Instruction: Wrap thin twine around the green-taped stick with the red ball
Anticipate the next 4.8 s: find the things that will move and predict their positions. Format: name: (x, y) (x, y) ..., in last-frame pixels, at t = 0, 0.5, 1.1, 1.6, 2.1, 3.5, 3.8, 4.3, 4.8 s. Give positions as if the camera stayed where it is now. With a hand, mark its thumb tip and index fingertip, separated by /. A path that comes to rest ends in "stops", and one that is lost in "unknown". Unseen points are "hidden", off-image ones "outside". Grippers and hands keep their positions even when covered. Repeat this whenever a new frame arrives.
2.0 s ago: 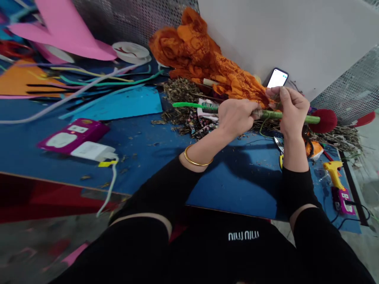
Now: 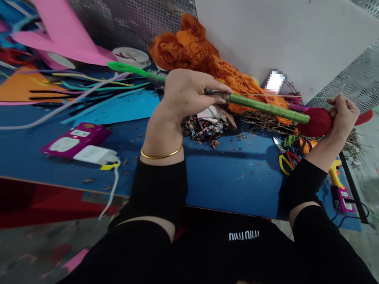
green stick with red ball: (234, 99) (265, 91) (267, 85) (269, 96) (266, 99) (267, 117) (265, 114) (236, 89) (252, 93)
thin green twine: (278, 95) (260, 123) (271, 102) (267, 107) (269, 100) (269, 105) (273, 108) (315, 88) (296, 132)
left hand: (227, 95)/(229, 93) (242, 99)/(248, 89) (252, 95)/(255, 89) (254, 102)/(257, 98) (253, 104)/(257, 100) (258, 117)/(265, 114) (255, 115)/(263, 110) (228, 91)/(231, 83) (232, 98)/(237, 89)
right hand: (340, 91)/(334, 103) (300, 96)/(296, 96) (271, 103)/(259, 111) (275, 100)/(260, 107) (273, 103)/(265, 114) (270, 96)/(264, 103) (282, 89)/(277, 101) (358, 96)/(354, 94) (325, 96)/(325, 103)

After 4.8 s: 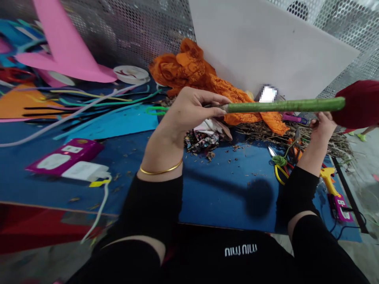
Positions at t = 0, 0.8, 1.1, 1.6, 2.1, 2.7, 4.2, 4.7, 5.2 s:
green stick with red ball: (246, 108) (264, 100) (263, 106) (260, 113) (257, 119) (256, 122) (234, 111) (255, 109) (257, 101)
thin green twine: (290, 140) (259, 119) (258, 120) (259, 120) (266, 112) (264, 115) (295, 132) (250, 152) (243, 136)
left hand: (227, 113)/(232, 104) (245, 109)/(248, 104) (248, 115)/(251, 107) (246, 117)/(251, 112) (248, 121)/(252, 117) (246, 123)/(253, 118) (225, 112)/(231, 105) (242, 116)/(247, 107) (247, 108)/(247, 101)
right hand: (314, 107)/(315, 113) (262, 123)/(251, 130) (267, 114)/(262, 133) (268, 114)/(259, 134) (277, 108)/(263, 120) (273, 110)/(265, 124) (343, 111)/(340, 110) (290, 111)/(291, 116) (252, 118)/(251, 132)

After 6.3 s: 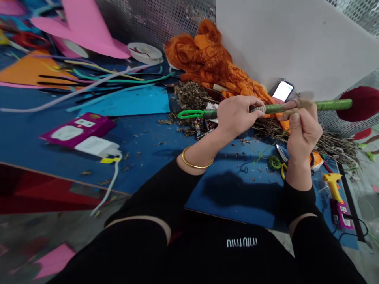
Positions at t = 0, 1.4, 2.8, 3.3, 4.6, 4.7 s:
green stick with red ball: (272, 109) (269, 122) (217, 166) (271, 177) (262, 172) (254, 175)
thin green twine: (287, 110) (276, 118) (263, 150) (251, 197) (252, 220) (256, 218)
left hand: (261, 111)/(263, 108) (264, 123)/(271, 119) (167, 191)/(176, 171) (244, 197)/(247, 177) (241, 180)/(247, 170) (239, 181)/(245, 174)
right hand: (293, 113)/(276, 123) (278, 106)/(271, 115) (289, 145)/(288, 144) (245, 198)/(243, 190) (257, 229)/(247, 234) (273, 213)/(258, 211)

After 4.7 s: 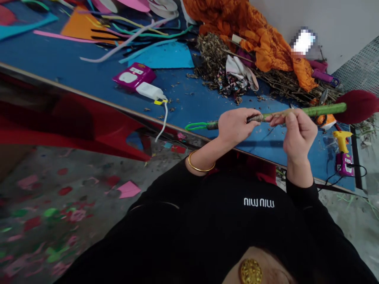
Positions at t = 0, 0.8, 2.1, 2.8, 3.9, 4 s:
green stick with red ball: (269, 118) (263, 126) (253, 100) (274, 107) (263, 120) (263, 120)
thin green twine: (274, 125) (268, 116) (267, 122) (265, 119) (272, 107) (272, 108)
left hand: (257, 121)/(261, 117) (255, 126)/(263, 124) (232, 112)/(236, 102) (255, 114)/(259, 105) (253, 120)/(256, 118) (253, 121)/(256, 119)
right hand: (288, 113)/(274, 126) (267, 90)/(262, 104) (291, 96)/(291, 98) (271, 121)/(261, 130) (275, 83)/(263, 95) (273, 81)/(262, 94)

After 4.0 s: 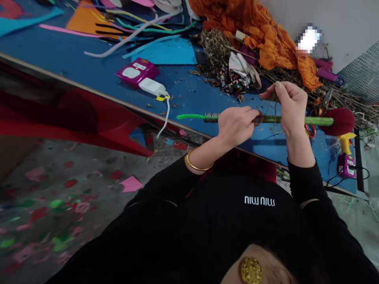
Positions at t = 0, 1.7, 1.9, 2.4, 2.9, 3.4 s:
green stick with red ball: (265, 119) (261, 104) (269, 97) (274, 99) (274, 109) (265, 116)
thin green twine: (274, 106) (267, 127) (268, 133) (271, 114) (265, 125) (270, 110)
left hand: (255, 119)/(258, 118) (243, 111)/(247, 103) (250, 109)/(255, 99) (256, 111)/(260, 103) (256, 116)/(260, 108) (255, 118)/(258, 114)
right hand: (277, 79)/(265, 92) (316, 100)/(324, 103) (285, 100)/(285, 99) (271, 124)/(263, 129) (276, 119)/(267, 131) (279, 97)/(269, 107)

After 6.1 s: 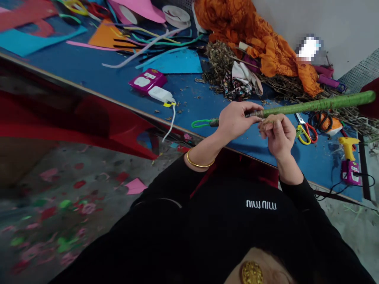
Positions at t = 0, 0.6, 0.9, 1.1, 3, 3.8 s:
green stick with red ball: (275, 111) (278, 118) (270, 118) (268, 120) (242, 112) (251, 104)
thin green twine: (266, 122) (268, 131) (268, 122) (268, 110) hidden (296, 105)
left hand: (259, 118)/(263, 111) (260, 123)/(265, 117) (260, 121)/(262, 118) (259, 123)/(260, 119) (231, 116)/(234, 109) (231, 113)/(232, 108)
right hand: (278, 121)/(268, 131) (273, 131)/(266, 140) (277, 116)/(270, 127) (279, 99)/(270, 112) unknown

